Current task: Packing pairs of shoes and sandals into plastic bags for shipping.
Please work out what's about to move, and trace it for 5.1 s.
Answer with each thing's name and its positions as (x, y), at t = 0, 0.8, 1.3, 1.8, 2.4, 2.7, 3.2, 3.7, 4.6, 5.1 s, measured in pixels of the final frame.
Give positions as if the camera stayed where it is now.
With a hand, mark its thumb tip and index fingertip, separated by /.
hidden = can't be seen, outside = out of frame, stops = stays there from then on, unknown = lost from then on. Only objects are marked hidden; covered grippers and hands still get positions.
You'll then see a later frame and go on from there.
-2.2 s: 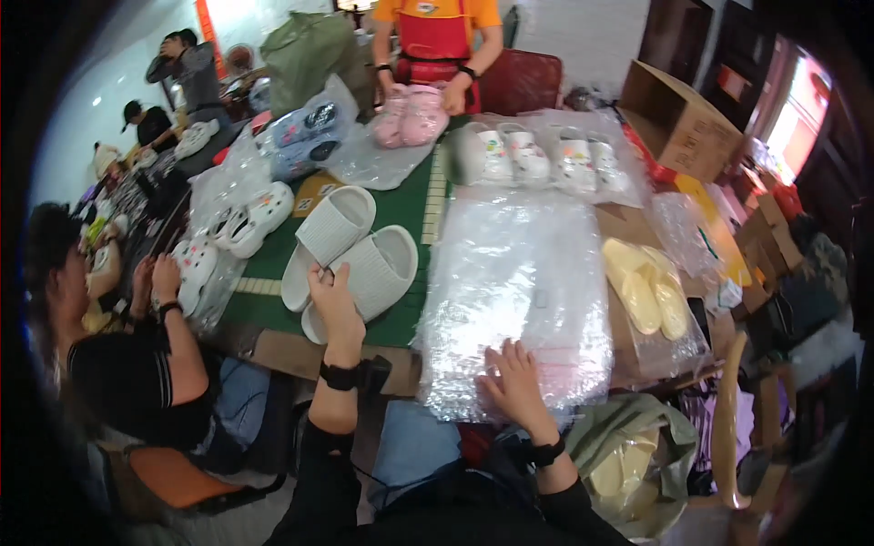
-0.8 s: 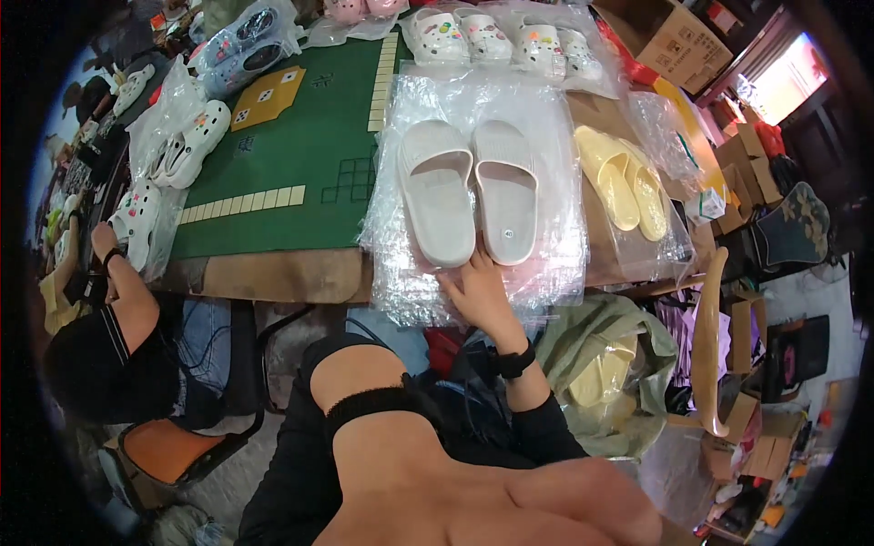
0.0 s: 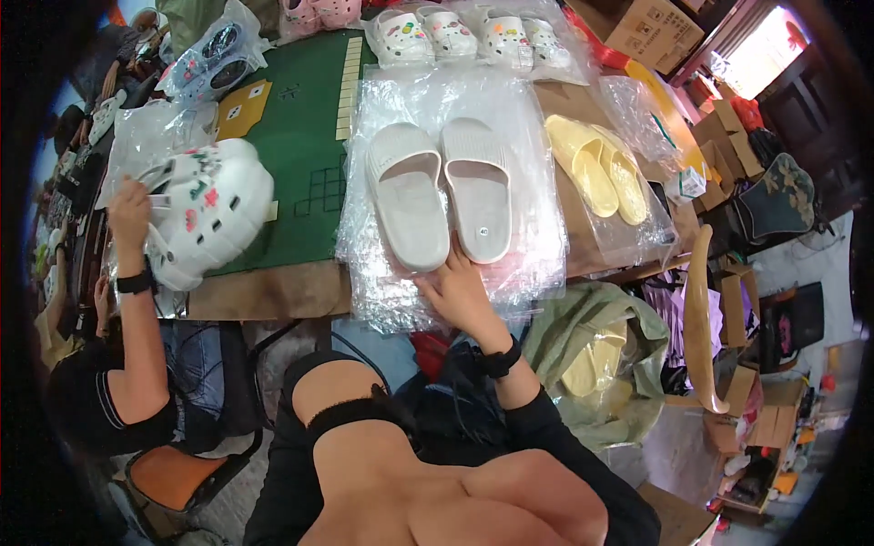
grey slide sandal: (408, 197) (408, 197) (408, 197) (414, 187) (416, 194) (417, 236) (409, 335) (423, 382) (439, 338) (473, 277)
grey slide sandal: (477, 190) (477, 190) (477, 190) (479, 173) (492, 186) (485, 216) (447, 259) (443, 298) (479, 275) (542, 249)
clear plastic bag: (453, 195) (453, 195) (453, 195) (453, 195) (453, 195) (453, 195) (453, 195) (420, 177) (445, 170) (450, 173)
left hand: outside (421, 260)/(409, 223) (409, 267)/(404, 240) (412, 269)/(407, 247) (415, 279)/(410, 248) (418, 284)/(417, 248) (416, 273)/(418, 235) (409, 221)/(412, 205) (393, 194)/(397, 193) (435, 215)/(434, 209)
right hand: (420, 282)/(429, 246) (424, 277)/(431, 243) (449, 241)/(452, 234) (421, 211)/(430, 179) (431, 221)/(452, 182) (443, 277)/(461, 230) (482, 361)/(462, 318) (543, 393)/(512, 391) (512, 372)/(489, 335) (503, 312)/(510, 275)

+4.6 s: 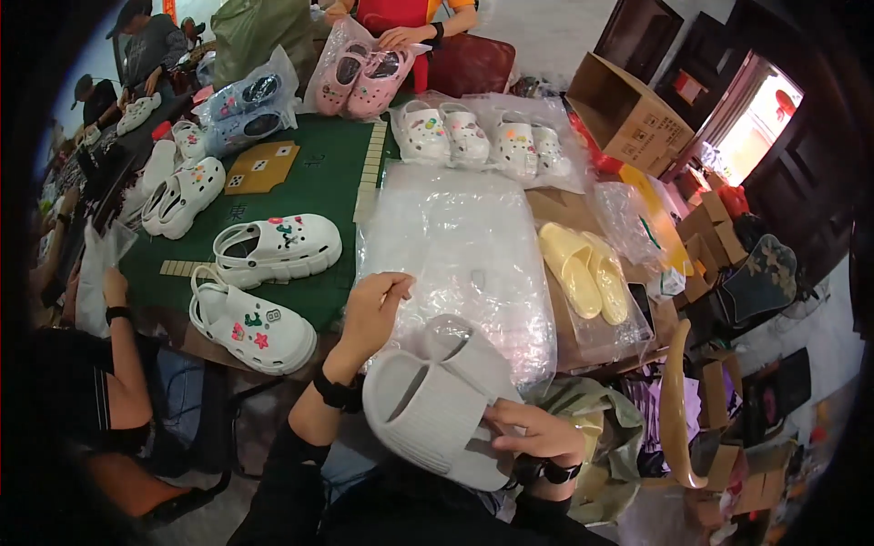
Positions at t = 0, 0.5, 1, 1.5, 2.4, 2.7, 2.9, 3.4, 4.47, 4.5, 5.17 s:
grey slide sandal: (434, 416) (469, 367) (468, 302) (422, 288) (412, 268) (415, 270) (409, 270) (415, 274) (405, 273) stops
grey slide sandal: (474, 366) (531, 347) (531, 314) (479, 293) (472, 289) (471, 288) (477, 278) (471, 276) stops
clear plastic bag: (457, 273) (459, 277) (473, 288) (452, 290) (450, 288) (451, 283) (451, 283) (450, 284) (447, 282) (448, 281) (446, 289)
left hand: (405, 285)/(409, 284) (440, 309)/(439, 304) (459, 351)/(456, 322) (413, 326)/(415, 311) (402, 339)/(403, 328) (414, 344)/(408, 323) (409, 344)/(403, 322) (411, 335)/(413, 337) (406, 338)/(404, 351) (406, 337)/(404, 352) (386, 340)/(393, 339)
right hand: (496, 451)/(477, 418) (491, 399)/(500, 367) (472, 348)/(493, 311) (435, 329)/(450, 294) (452, 361)/(471, 331) (461, 362)/(479, 329) (474, 350)/(493, 327) (460, 340)/(479, 315) (447, 352)/(458, 327) (445, 354)/(454, 329) (429, 341)/(438, 321)

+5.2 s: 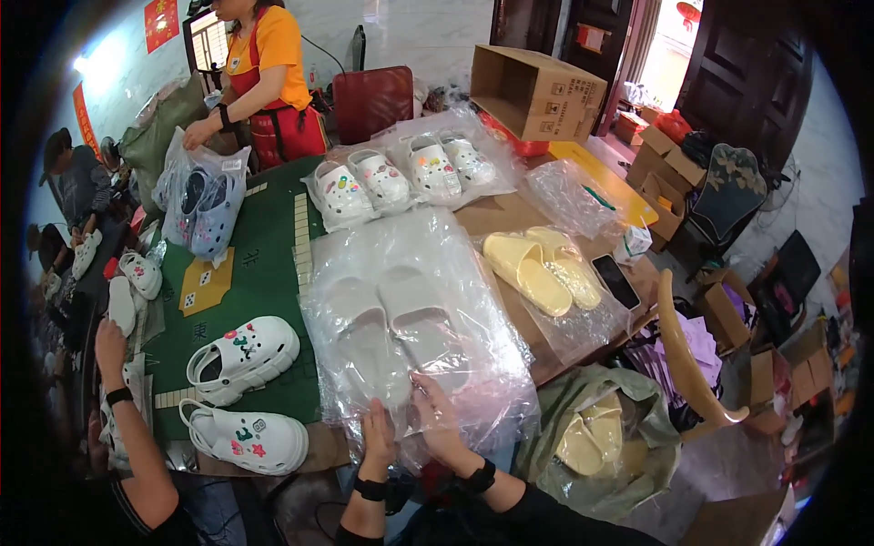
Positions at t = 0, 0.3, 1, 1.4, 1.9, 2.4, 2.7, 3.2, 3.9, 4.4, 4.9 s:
grey slide sandal: (366, 343) (367, 347) (367, 342) (367, 347) (366, 343) (365, 338) (370, 344) (381, 337) (386, 343) (379, 339) (378, 343)
grey slide sandal: (423, 329) (423, 329) (423, 329) (423, 329) (426, 325) (425, 327) (428, 328) (436, 327) (440, 321) (425, 322) (425, 322)
left hand: (374, 407)/(383, 402) (383, 406)/(393, 410) (398, 403)/(404, 401) (394, 404)/(401, 399) (392, 401)/(399, 403) (397, 407)/(400, 404) (394, 405)/(396, 402) (404, 397)/(409, 394) (410, 397)/(417, 399) (414, 401)/(418, 396) (420, 406)/(422, 397)
right hand: (409, 399)/(412, 376) (395, 399)/(411, 373) (406, 397)/(410, 375) (406, 401)/(410, 387) (452, 382)/(468, 355) (450, 388)/(449, 373) (454, 382)/(453, 368) (458, 378)/(458, 360) (469, 370)/(480, 348) (433, 391)/(437, 376) (421, 390)/(423, 380)

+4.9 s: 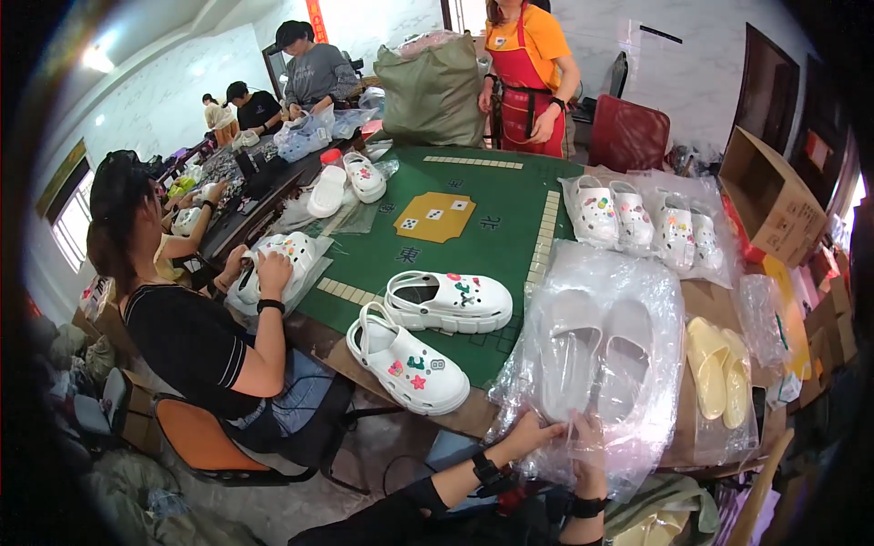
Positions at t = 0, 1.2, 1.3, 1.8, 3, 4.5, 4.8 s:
left hand: (566, 425)/(568, 420) (565, 420)/(566, 426) (564, 416)/(568, 422) (547, 416)/(548, 419) (545, 422)/(550, 414) (556, 421)/(559, 416) (553, 422)/(559, 414)

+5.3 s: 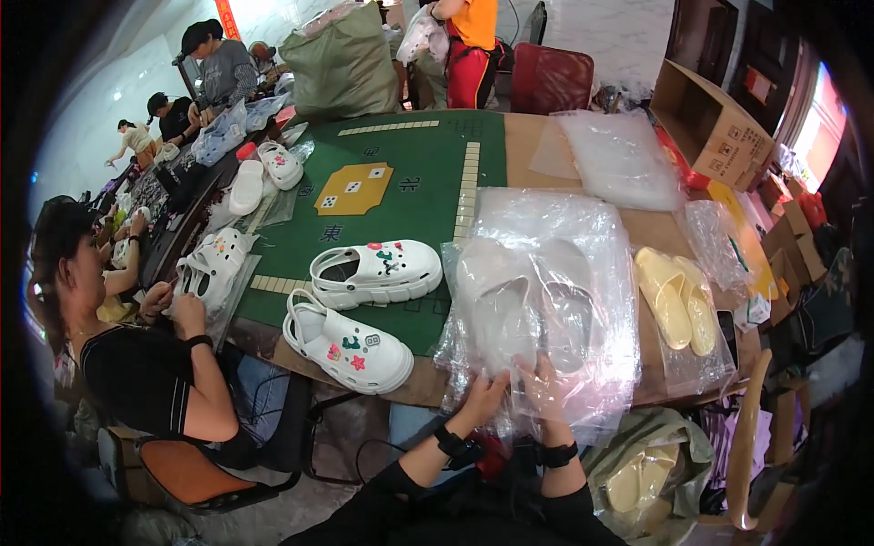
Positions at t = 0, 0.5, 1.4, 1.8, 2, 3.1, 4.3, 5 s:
left hand: (505, 373)/(508, 368) (488, 366)/(501, 368) (501, 382)/(502, 369) (501, 367)/(510, 375) (505, 367)/(512, 380) (525, 377)/(528, 371) (519, 375)/(523, 372) (514, 372)/(514, 365)
right hand: (520, 361)/(527, 356) (511, 383)/(523, 349) (510, 392)/(510, 375) (517, 376)/(518, 354) (537, 374)/(547, 349) (553, 359)/(592, 338) (544, 369)/(565, 349) (550, 372)/(557, 351)

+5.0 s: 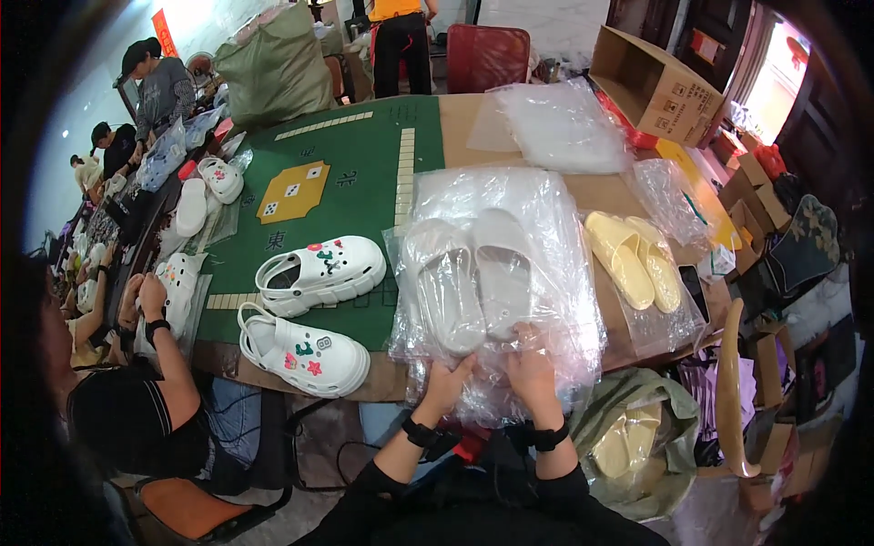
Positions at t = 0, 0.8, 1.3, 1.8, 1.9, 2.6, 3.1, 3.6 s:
right hand: (511, 350)/(515, 328) (508, 351)/(511, 324) (502, 353)/(508, 331) (500, 354)/(509, 327) (501, 354)/(508, 325) (526, 339)/(539, 319) (515, 346)/(522, 339) (520, 340)/(543, 320)

